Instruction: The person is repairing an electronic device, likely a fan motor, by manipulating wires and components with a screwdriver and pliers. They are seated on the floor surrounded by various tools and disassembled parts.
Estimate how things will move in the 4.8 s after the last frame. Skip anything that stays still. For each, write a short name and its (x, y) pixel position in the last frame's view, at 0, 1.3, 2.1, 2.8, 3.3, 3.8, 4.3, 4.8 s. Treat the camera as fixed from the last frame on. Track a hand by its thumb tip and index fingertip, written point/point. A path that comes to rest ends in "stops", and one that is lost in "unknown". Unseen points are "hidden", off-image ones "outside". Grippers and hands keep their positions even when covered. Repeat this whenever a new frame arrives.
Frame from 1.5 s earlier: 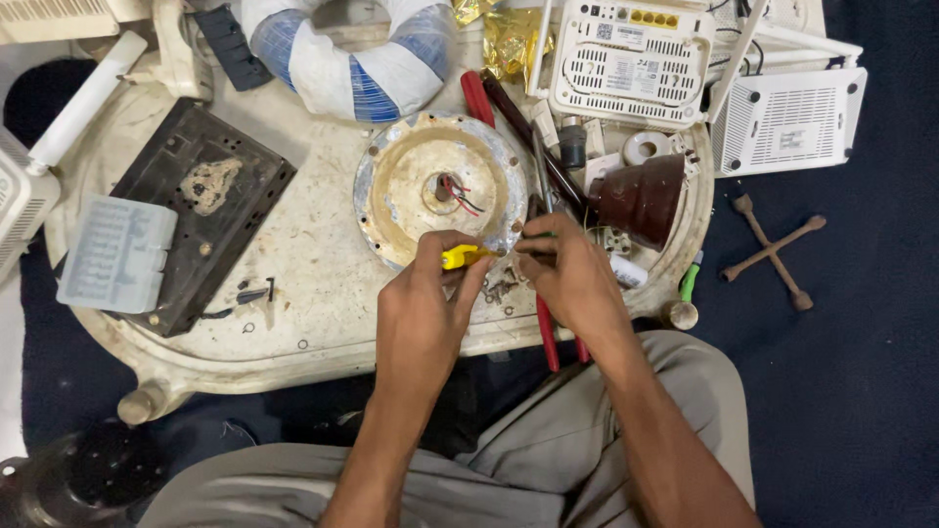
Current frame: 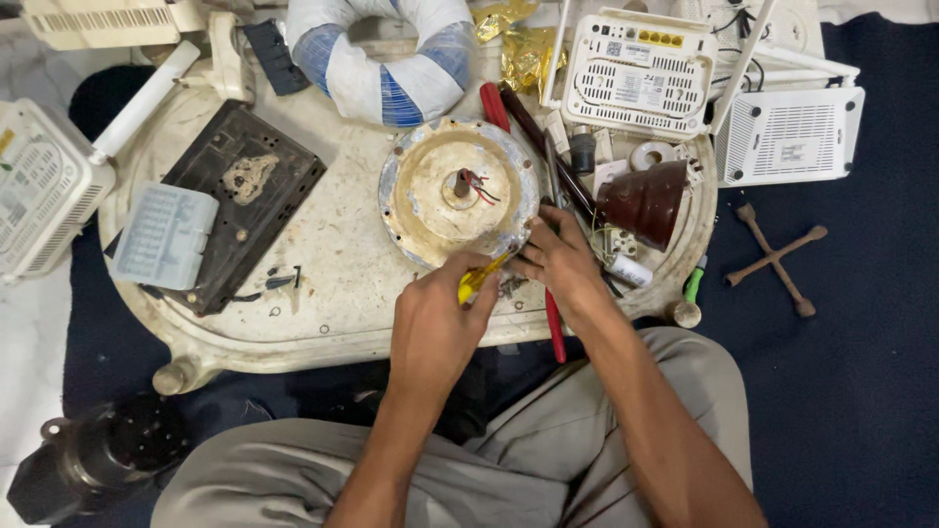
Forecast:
round cream fan motor: (459, 192) (441, 197) (434, 195) (428, 193) (429, 191) (427, 191) (432, 188) (435, 194)
yellow tester screwdriver: (483, 274) (457, 300) (458, 302) (436, 295) (423, 285) (409, 288) (449, 279) (441, 284)
left hand: (495, 277)/(482, 260) (455, 316)/(441, 302) (467, 315)/(445, 311) (452, 310)/(425, 301) (432, 299)/(414, 276) (425, 281)/(401, 276) (467, 317)/(453, 296) (453, 301)/(432, 299)
right hand: (535, 219)/(532, 210) (509, 219)/(506, 227) (500, 229)/(502, 226) (477, 240)/(482, 226) (476, 238)/(481, 223) (477, 243)/(481, 226) (479, 232)/(484, 220) (469, 248)/(518, 183)

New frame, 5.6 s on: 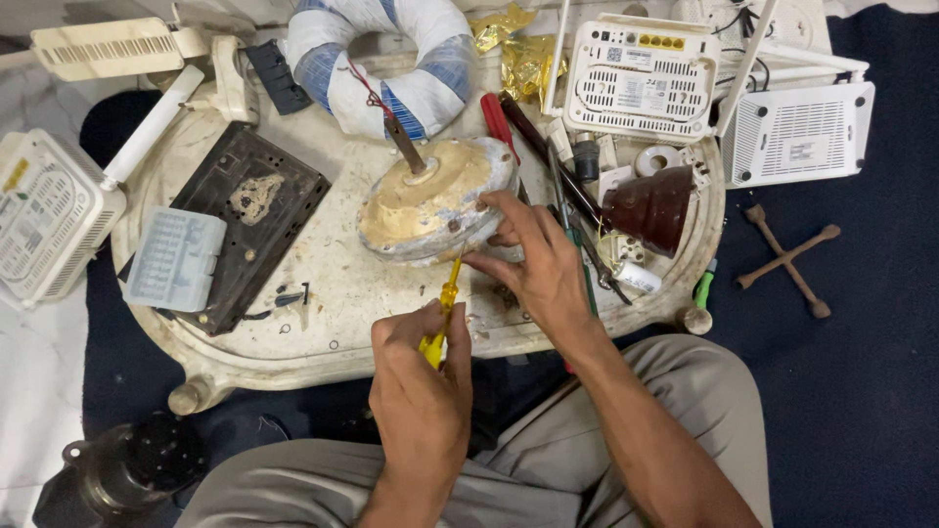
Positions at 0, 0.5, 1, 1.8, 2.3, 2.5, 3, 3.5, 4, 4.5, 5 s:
round cream fan motor: (439, 201) (437, 199) (433, 203) (457, 217) (457, 209) (458, 210) (454, 215) (453, 220) (457, 224) (459, 227) (468, 233)
yellow tester screwdriver: (445, 305) (446, 302) (442, 302) (396, 262) (423, 289) (423, 286) (404, 267) (395, 244) (413, 223) (429, 218) (366, 216)
left hand: (460, 315)/(426, 314) (457, 311)/(438, 315) (449, 318)/(432, 273) (429, 253)/(406, 226) (452, 271)/(429, 247) (449, 264)/(425, 241) (434, 253)/(410, 228) (423, 238)/(409, 216) (435, 228)/(417, 201) (445, 229)/(435, 205) (399, 232)/(404, 205)
right hand: (468, 261)/(489, 195) (459, 259)/(485, 188) (449, 266)/(473, 208) (463, 243)/(505, 191) (463, 238)/(506, 184) (461, 241)/(505, 185) (466, 245)/(497, 192) (467, 256)/(496, 197) (475, 258)/(497, 202) (476, 264)/(497, 206) (460, 276)/(481, 217)

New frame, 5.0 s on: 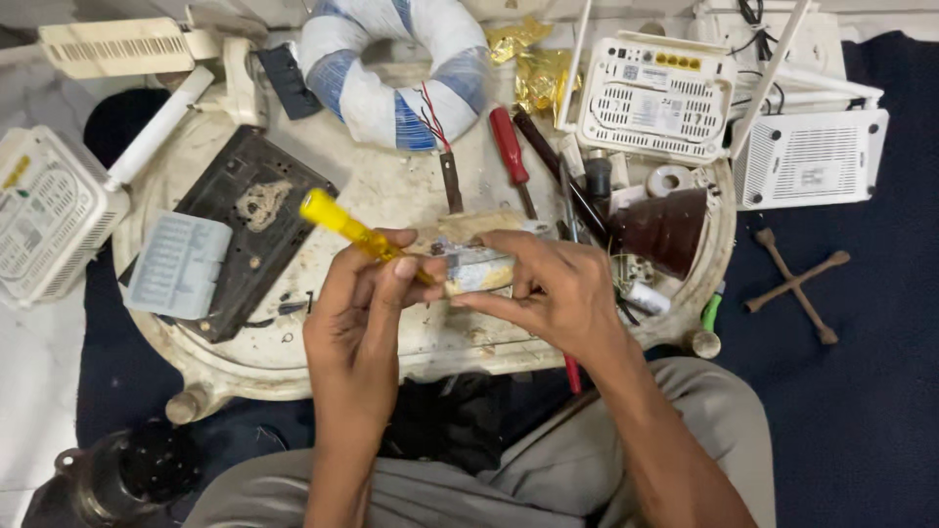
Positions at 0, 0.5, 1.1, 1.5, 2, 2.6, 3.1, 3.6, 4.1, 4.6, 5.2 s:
round cream fan motor: (472, 255) (467, 254) (464, 253) (448, 241) (449, 241) (453, 249) (445, 242) (450, 239) (452, 239) (456, 240) (463, 260)
yellow tester screwdriver: (370, 241) (343, 240) (338, 247) (399, 307) (368, 280) (347, 252) (414, 342) (428, 335) (459, 309) (474, 298) (489, 283)
left hand: (403, 258)/(408, 229) (371, 251)/(377, 231) (370, 259)/(375, 233) (433, 292)/(415, 261) (409, 279)/(399, 247) (399, 269)/(380, 233) (437, 305)/(422, 286) (443, 301)/(435, 273) (453, 273)/(453, 245) (459, 268)/(457, 227) (470, 268)/(466, 239)
right hand: (463, 298)/(487, 239) (462, 296)/(488, 239) (459, 297)/(486, 236) (471, 275)/(499, 215) (471, 275)/(499, 218) (461, 288)/(487, 227) (473, 276)/(494, 219) (474, 273)/(499, 219) (483, 276)/(501, 214) (487, 266)/(502, 206) (461, 296)/(460, 232)

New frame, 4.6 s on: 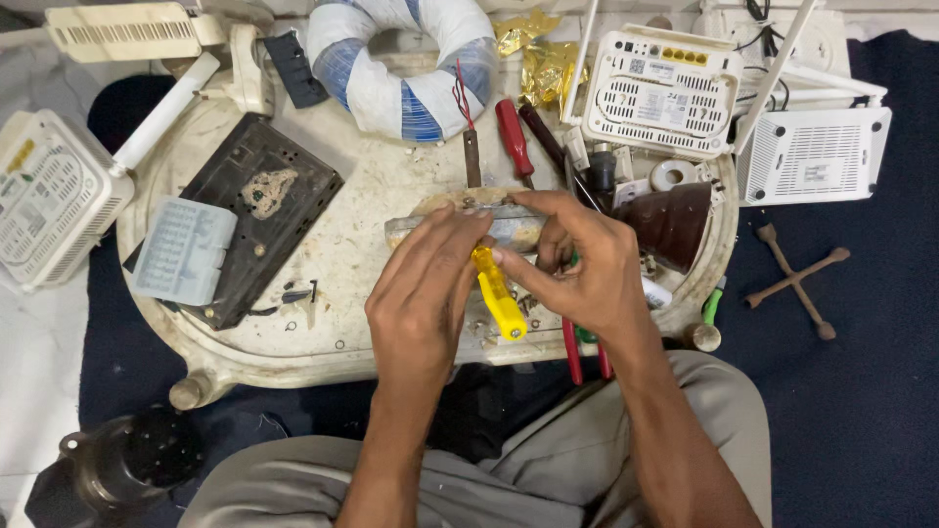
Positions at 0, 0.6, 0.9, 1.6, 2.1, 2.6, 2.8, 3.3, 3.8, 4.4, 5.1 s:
round cream fan motor: (474, 229) (483, 247) (482, 236) (491, 241) (504, 228) (521, 233) (522, 228) (518, 221) (520, 226) (512, 228) (494, 242)
yellow tester screwdriver: (493, 285) (508, 270) (509, 266) (519, 269) (500, 255) (483, 251) (486, 247) (476, 245) (478, 242) (490, 221) (496, 238)
red-handled pliers: (578, 320) hidden hidden hidden hidden (578, 292) (577, 292) (580, 283) (599, 286) (560, 344) (581, 347)
left hand: (478, 256)/(478, 214) (488, 256)/(486, 227) (489, 254)/(486, 226) (493, 252)/(494, 226) (486, 249)/(487, 217) (472, 257)/(480, 215) (473, 252)/(482, 215) (470, 255)/(484, 211) (474, 249)/(488, 207) (484, 235)/(481, 206) (481, 236)/(487, 206)
right hand: (502, 255)/(519, 197) (480, 282)/(481, 218) (490, 260)/(481, 227) (496, 257)/(491, 230) (559, 255)/(589, 207) (582, 319)/(596, 302) (582, 330)/(601, 311) (574, 318)/(607, 297) (622, 319)/(596, 313) (553, 436)/(616, 385) (554, 434)/(662, 353)

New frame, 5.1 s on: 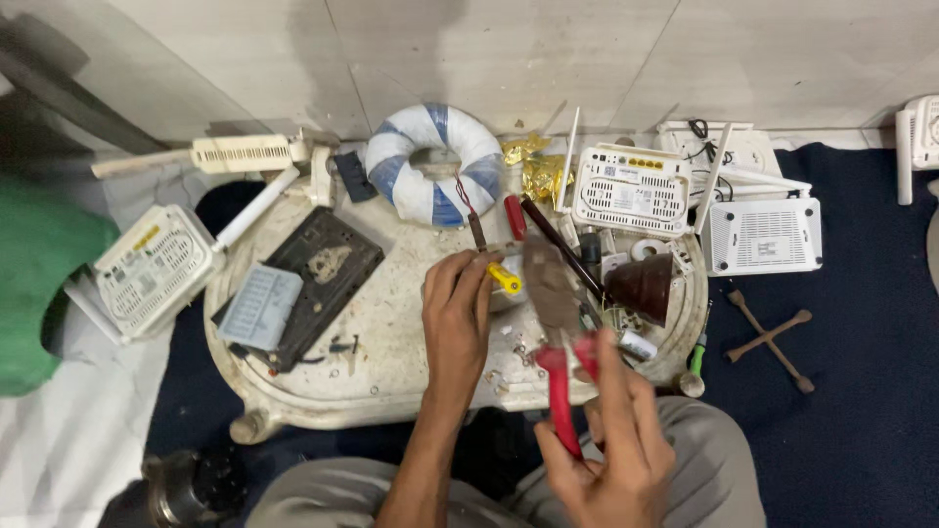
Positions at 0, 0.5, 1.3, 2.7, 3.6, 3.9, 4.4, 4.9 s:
red-handled pliers: (563, 343) (541, 331) (530, 312) (526, 309) (526, 307) (538, 314) (585, 292) (566, 292)
right hand: (548, 417)/(615, 333) (544, 411)/(589, 327) (541, 405)/(578, 301) (539, 410)/(573, 298) (540, 405)/(575, 294) (546, 411)/(589, 297) (562, 357)/(595, 297) (545, 357)/(581, 297)

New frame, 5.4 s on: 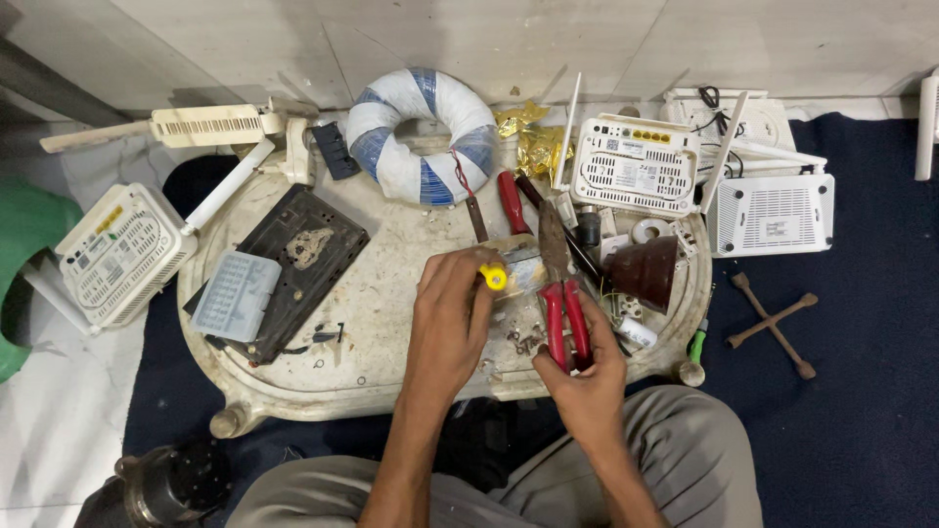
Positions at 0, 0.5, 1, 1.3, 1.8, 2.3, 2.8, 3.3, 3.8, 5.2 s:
round cream fan motor: (496, 271) (499, 275) (497, 279) (491, 283) (485, 284) (452, 346) (440, 351) (448, 341) (464, 318) (461, 313)
yellow tester screwdriver: (491, 274) (497, 295) (451, 283) (444, 275) (422, 279) (427, 257) (407, 258) (411, 254) (415, 243) (498, 319)
red-handled pliers: (559, 285) (565, 293) (590, 300) (574, 303) (557, 303) (533, 309) (511, 312) (525, 329) (550, 304) (545, 324)
left hand: (490, 282)/(496, 261) (493, 303)/(496, 267) (483, 274)/(475, 260) (474, 278)/(468, 270) (456, 282)/(457, 273) (438, 269)/(444, 267) (432, 274)/(445, 280) (436, 269)/(449, 279) (440, 255)/(461, 253) (496, 352)/(487, 339)
right hand: (539, 354)/(574, 291) (543, 360)/(577, 304) (560, 353)/(596, 317) (548, 358)/(581, 316) (536, 359)/(567, 309) (515, 362)/(543, 311) (504, 364)/(521, 317) (508, 376)/(525, 342) (531, 351)/(548, 313) (534, 364)/(542, 337)

